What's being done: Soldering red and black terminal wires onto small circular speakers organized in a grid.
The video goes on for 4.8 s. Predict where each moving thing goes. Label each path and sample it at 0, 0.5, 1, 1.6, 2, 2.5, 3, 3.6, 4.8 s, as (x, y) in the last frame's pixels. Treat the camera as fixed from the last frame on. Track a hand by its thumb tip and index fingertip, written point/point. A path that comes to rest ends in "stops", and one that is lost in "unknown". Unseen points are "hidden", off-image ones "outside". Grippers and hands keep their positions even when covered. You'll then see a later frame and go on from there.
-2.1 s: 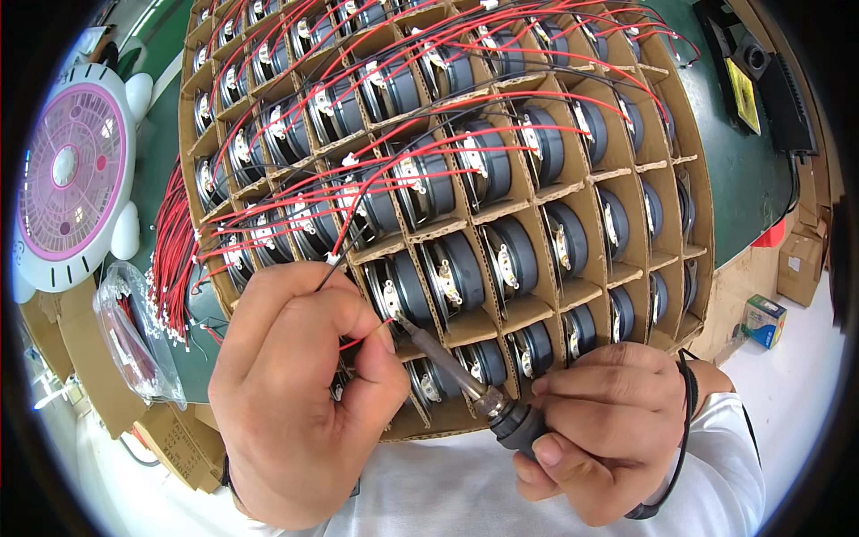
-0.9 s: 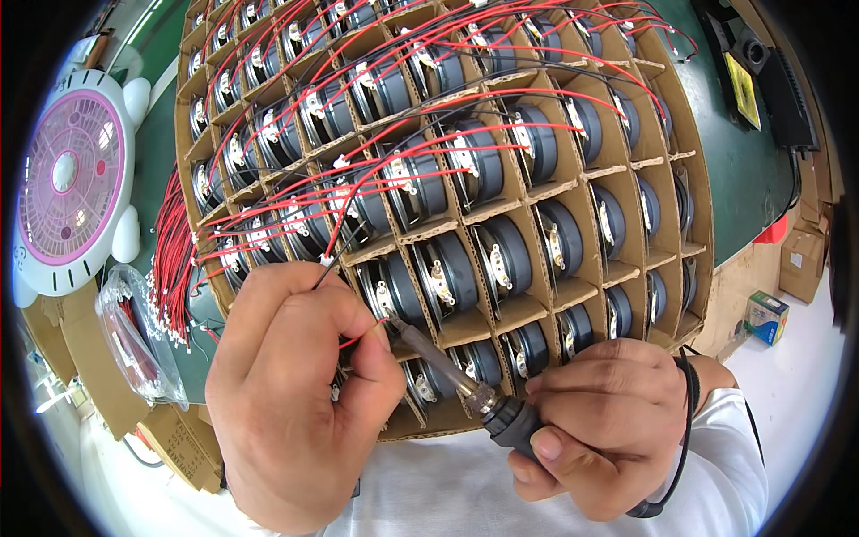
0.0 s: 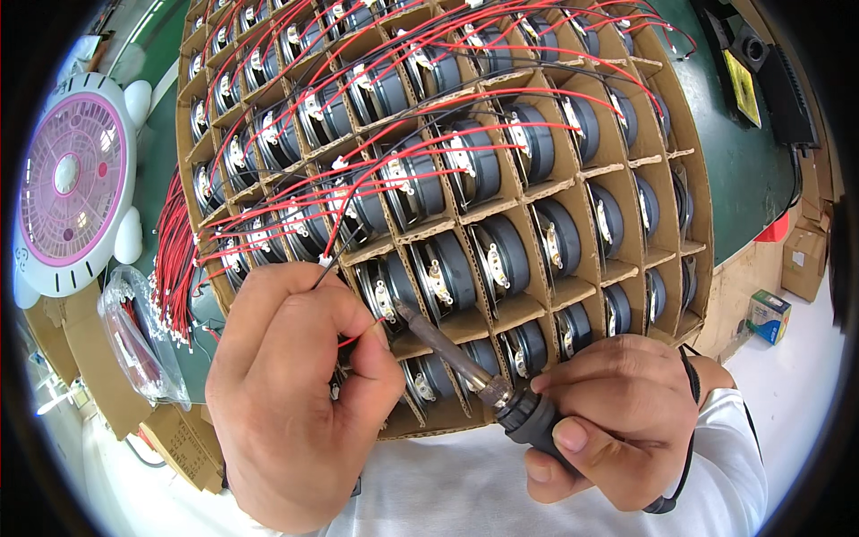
soldering iron: (518, 408) (524, 401) (521, 395) (502, 395) (499, 395) (501, 393) (499, 392) (676, 315) (726, 209)
red and black terminal wire: (342, 342) (333, 335) (314, 343) (326, 335) (324, 334) (327, 337) (331, 337) hidden (279, 349)
left hand: (349, 337)/(346, 332) (293, 299)/(295, 291) (340, 308)/(341, 308) (344, 307)/(337, 314) (340, 306)/(335, 310) (340, 309)/(339, 313) (340, 310)/(337, 310) (336, 311)/(344, 307) (168, 309)/(166, 302)
right hand: (521, 446)/(547, 437) (524, 440)/(558, 416) (526, 429)/(556, 406) (500, 432)/(542, 424) (500, 429)/(533, 421) (504, 428)/(536, 413) (503, 421)/(540, 407) (699, 419)/(738, 311) (757, 277)/(749, 212)

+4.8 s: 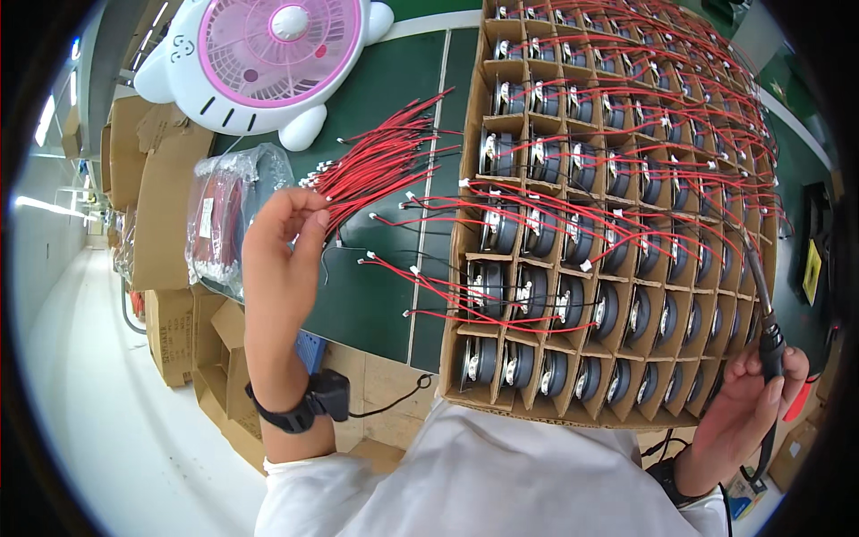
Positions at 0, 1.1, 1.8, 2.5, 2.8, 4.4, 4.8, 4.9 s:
soldering iron: (770, 342) (757, 355) (742, 353) hidden hidden hidden hidden hidden
red and black terminal wire: (330, 205) (280, 213) (363, 249) (350, 253) stops
left hand: (326, 213)/(326, 206) (270, 226)/(277, 192) (335, 312)/(313, 211) (334, 212)/(335, 213) (338, 264)/(322, 249) unknown
right hand: (774, 387)/(782, 350) (769, 395)/(775, 352) (750, 383)/(760, 351) unknown

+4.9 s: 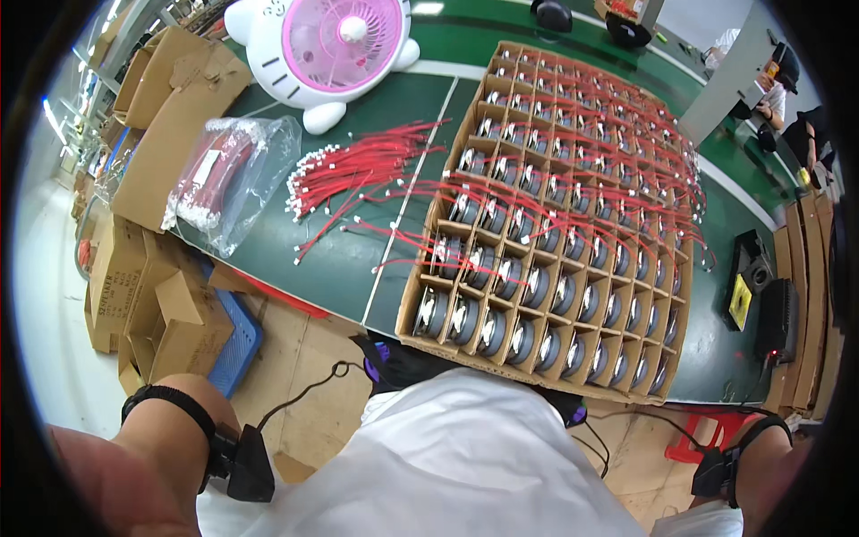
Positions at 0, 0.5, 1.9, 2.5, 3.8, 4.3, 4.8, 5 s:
soldering iron: hidden hidden (696, 351) (672, 330) (614, 383) (600, 380) (597, 372) (594, 373)
red and black terminal wire: (333, 217) (338, 209) (447, 314) (550, 351) (506, 258) (518, 277) stops

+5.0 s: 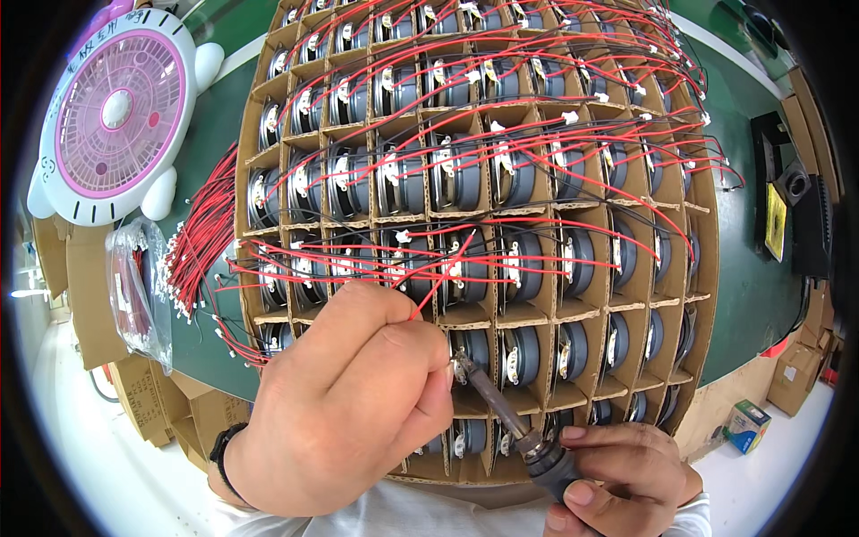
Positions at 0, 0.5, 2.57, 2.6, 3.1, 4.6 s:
soldering iron: (545, 460) (543, 461) (584, 458) (584, 458) (586, 469) (545, 468)
red and black terminal wire: (419, 309) (417, 308) (416, 305) (404, 295) (386, 357) hidden
left hand: (423, 370)/(429, 356) (425, 369)/(432, 354) (424, 373)/(419, 353) (426, 374)/(410, 355) (414, 411)/(426, 400) (417, 390)/(439, 375)
right hand: (547, 507)/(572, 486) (545, 505)/(568, 489) (587, 522)/(607, 477) (587, 523)/(608, 477) (585, 532)/(609, 487) (550, 516)/(576, 498)

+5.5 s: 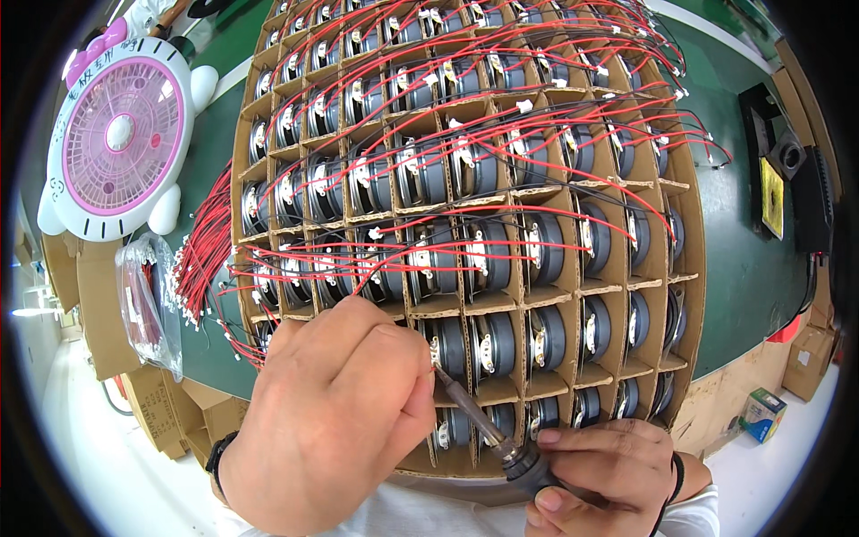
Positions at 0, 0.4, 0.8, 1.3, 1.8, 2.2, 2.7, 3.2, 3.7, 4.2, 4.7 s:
soldering iron: (523, 465) (523, 465) (544, 467) (607, 450) (638, 427) (670, 401) (674, 389) (665, 398) (654, 430) (616, 431) (592, 444)
red and black terminal wire: hidden hidden hidden hidden hidden hidden (216, 254) (148, 291) (124, 354) (428, 304) (420, 301)
left hand: (405, 382)/(414, 370) (407, 380)/(411, 371) (407, 382)/(413, 373) (400, 379)/(408, 371) (403, 380)/(414, 372) (322, 365)/(307, 348) (212, 258)/(211, 271) (113, 275)/(127, 273) (63, 279)/(70, 280) (428, 374)/(438, 350) (453, 369)/(459, 353)
right hand: (536, 490)/(564, 493) (533, 497)/(564, 493) (550, 509)/(575, 492) (594, 511)/(638, 469) (642, 506)/(690, 437) (681, 455)/(710, 407) (690, 443)/(714, 396) (678, 456)/(702, 404) (675, 496)/(704, 423) (613, 497)/(671, 443) (595, 504)/(642, 459)

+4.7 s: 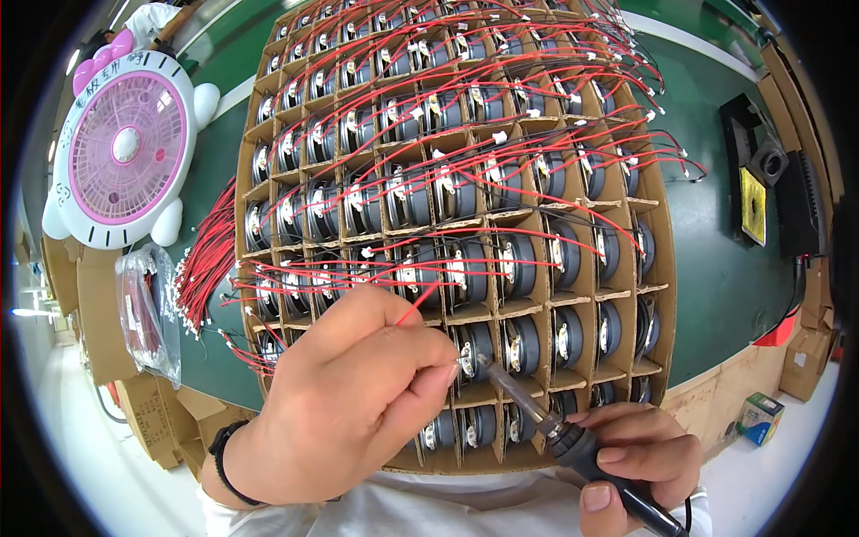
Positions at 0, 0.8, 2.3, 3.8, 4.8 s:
soldering iron: (569, 443) (565, 439) (558, 441) (591, 435) (563, 439)
red and black terminal wire: (408, 313) (421, 304) (414, 285) stops
right hand: (574, 500)/(618, 457) (569, 503)/(611, 451) (549, 489)/(581, 475) (597, 499)/(638, 447) (568, 501)/(604, 451)

